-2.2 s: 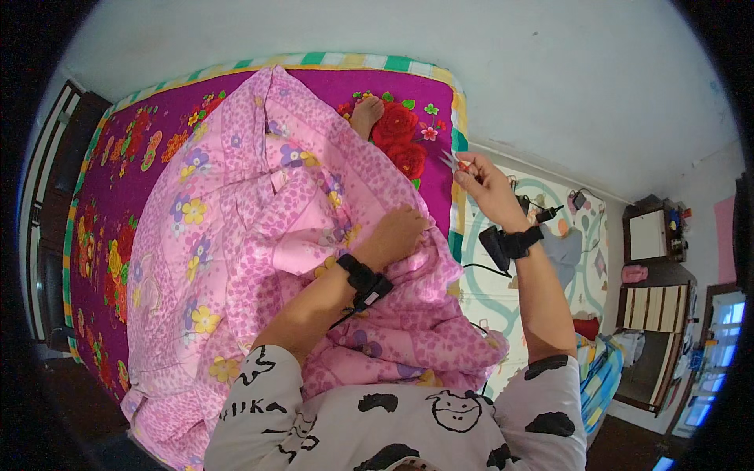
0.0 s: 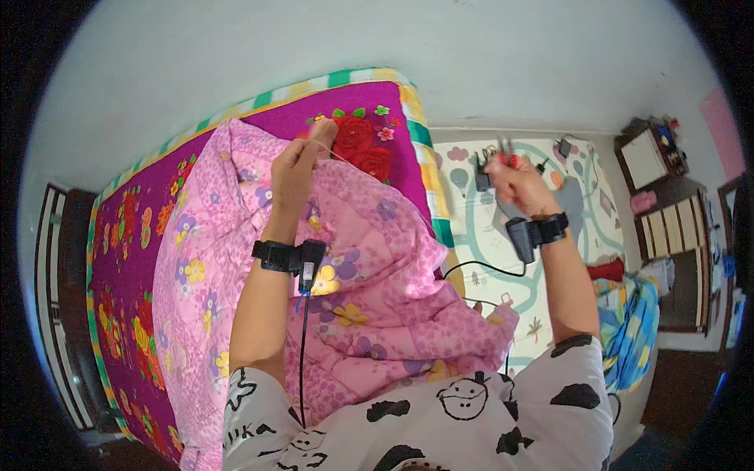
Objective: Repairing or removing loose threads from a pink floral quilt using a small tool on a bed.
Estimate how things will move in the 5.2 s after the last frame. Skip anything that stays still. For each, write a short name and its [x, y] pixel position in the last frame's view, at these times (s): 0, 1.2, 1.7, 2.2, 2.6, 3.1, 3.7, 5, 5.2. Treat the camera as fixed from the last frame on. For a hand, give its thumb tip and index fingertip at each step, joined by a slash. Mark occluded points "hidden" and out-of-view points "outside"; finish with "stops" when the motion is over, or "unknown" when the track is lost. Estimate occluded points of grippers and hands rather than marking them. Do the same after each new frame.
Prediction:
pink floral quilt: [312, 277] [312, 277] [312, 277] [289, 272] [290, 290] [289, 289] [297, 300] [306, 259] [300, 260]
small red-handled thread snips: [508, 157] [473, 98] [439, 157] [429, 205] [531, 283] [559, 268] [545, 223] [488, 188] [481, 171]
long pale loose thread: [342, 159] [377, 99] [380, 128] stops
left hand: [317, 148]/[322, 154] [294, 81]/[300, 83] [281, 110]/[277, 107] [357, 269]/[358, 240] [272, 202]/[264, 173] [251, 250]/[233, 244] [148, 250]/[151, 243] [358, 243]/[357, 213] [362, 248]/[355, 229]
right hand: [493, 166]/[491, 171] [459, 104]/[460, 101] [431, 161]/[428, 172] [415, 219]/[413, 213] [511, 305]/[523, 291] [534, 281]/[544, 279] [524, 234]/[524, 223] [475, 195]/[482, 195] [472, 183]/[478, 179]

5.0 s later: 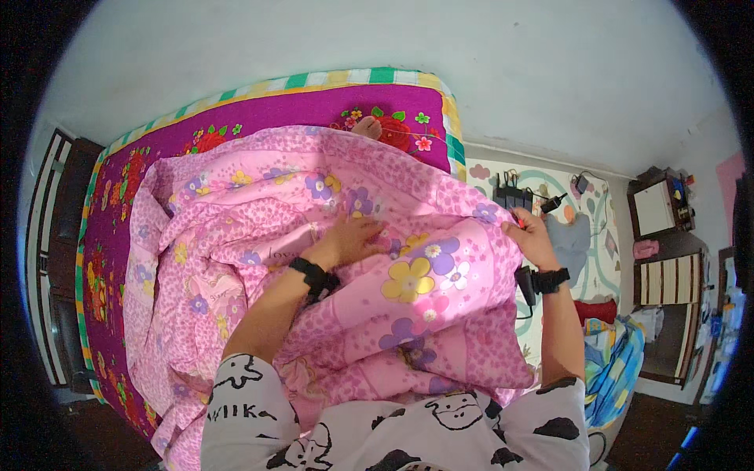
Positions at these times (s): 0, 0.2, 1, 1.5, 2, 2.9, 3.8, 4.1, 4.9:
pink floral quilt: [318, 253] [312, 253] [273, 321] [306, 304] [307, 295] [301, 298] stops
small red-handled thread snips: [516, 220] [514, 203] [501, 330] [530, 308] [467, 287] [466, 294] [471, 273] [446, 266] [441, 269]
left hand: [378, 249]/[382, 219] [383, 255]/[377, 234] [306, 409]/[301, 406] [447, 374]/[464, 344] [432, 384]/[455, 359] [440, 360]/[461, 338] [441, 358]/[463, 338] [451, 348]/[463, 312] [448, 353]/[451, 307]
right hand: [503, 225]/[509, 225] [503, 213]/[509, 210] [488, 338]/[495, 332] [530, 314]/[530, 305] [467, 295]/[462, 287] [474, 302]/[472, 291] [478, 282]/[476, 271] [454, 270]/[451, 260] [449, 274]/[444, 263]

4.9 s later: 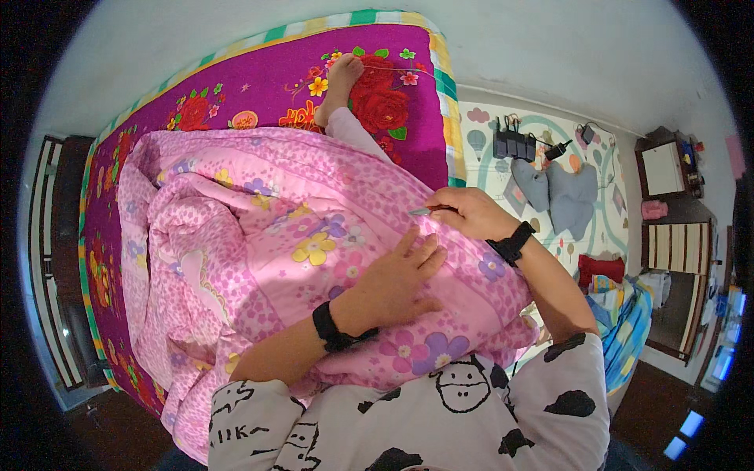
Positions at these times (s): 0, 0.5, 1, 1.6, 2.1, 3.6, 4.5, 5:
small red-handled thread snips: [428, 210] [426, 214] [430, 203] [452, 144] [399, 186] [397, 186] [397, 180] [393, 153]
left hand: [437, 306]/[440, 252] [438, 307]/[443, 252] [439, 306]/[444, 252] [441, 304]/[446, 251] [442, 303]/[447, 250] [424, 259]/[403, 215] stops
right hand: [437, 215]/[431, 203] [436, 219]/[431, 207] [440, 208]/[436, 197] [455, 152]/[447, 151] [411, 189]/[408, 179] [410, 188]/[406, 178] [408, 184]/[405, 174] [396, 161]/[392, 157]

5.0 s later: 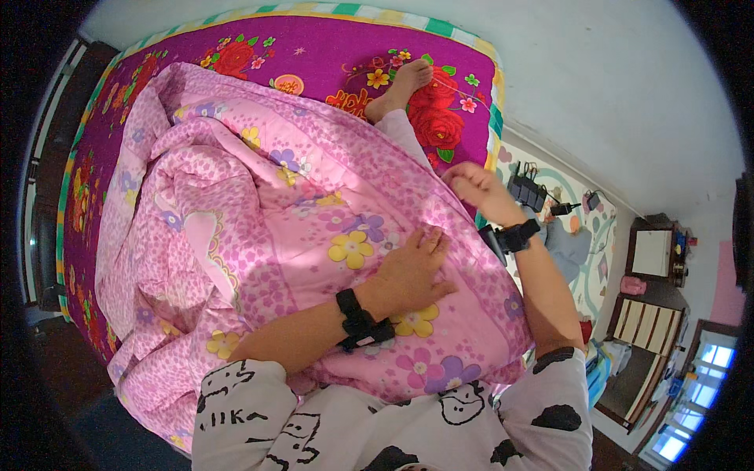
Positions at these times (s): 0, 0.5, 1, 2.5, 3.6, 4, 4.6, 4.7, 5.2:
small red-handled thread snips: [450, 177] [417, 188] [417, 185] [413, 189] [410, 190] [413, 157] [387, 162] [390, 163] [386, 169]
left hand: [452, 286]/[443, 239] [454, 287]/[446, 239] [455, 287]/[448, 240] [426, 241]/[409, 206] [427, 244]/[408, 210] stops
right hand: [452, 186]/[446, 179] [426, 193]/[428, 183] [426, 191]/[430, 181] [422, 192]/[425, 183] [416, 193]/[416, 184] [414, 160]/[412, 157] [394, 168]/[400, 160] [396, 167]/[403, 160] [393, 172]/[397, 165]

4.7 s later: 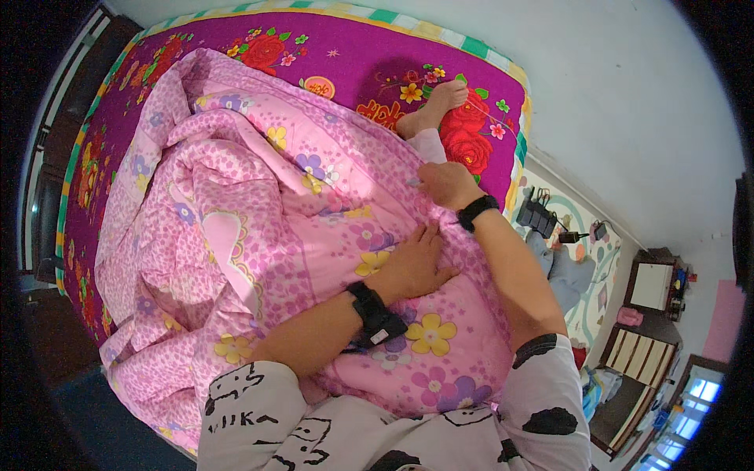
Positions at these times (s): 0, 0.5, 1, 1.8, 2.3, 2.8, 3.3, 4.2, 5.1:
small red-handled thread snips: [417, 181] [413, 188] [415, 181] [415, 188] [408, 173] [524, 106] [387, 165] [390, 171] [392, 173]
right hand: [423, 187]/[430, 180] [420, 192]/[424, 184] [420, 188]/[423, 178] [421, 193]/[425, 184] [413, 182]/[412, 173] [523, 112]/[513, 110] [392, 165]/[398, 163] [400, 170]/[404, 167] [398, 172]/[401, 169]

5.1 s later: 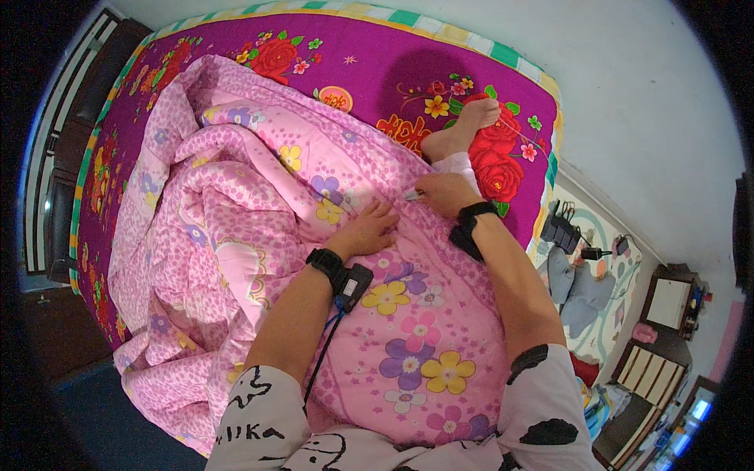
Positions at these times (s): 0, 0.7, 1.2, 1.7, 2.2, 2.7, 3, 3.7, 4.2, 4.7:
pink floral quilt: [303, 259] [303, 259] [303, 259] [303, 259] [303, 259] [303, 259] [303, 259] [312, 287] [326, 283] [310, 261]
small red-handled thread snips: [415, 195] [415, 191] [417, 193] [416, 195] [404, 193] [450, 140] [533, 137] [578, 375] [593, 334] [531, 290]
left hand: [392, 240]/[396, 218] [392, 240]/[395, 217] [391, 240]/[395, 218] [391, 241]/[394, 218] [389, 241]/[394, 218] [393, 240]/[398, 216] [389, 237]/[393, 214] [333, 272]/[341, 245] [333, 329]/[340, 296] [350, 307]/[355, 276]
right hand: [421, 195]/[424, 191] [425, 194]/[430, 191] [424, 195]/[428, 189] [423, 196]/[427, 191] [409, 199]/[411, 192] [457, 145]/[454, 138] [541, 140]/[529, 133] [556, 381]/[555, 365] [556, 355]/[564, 313] [531, 299]/[528, 289]

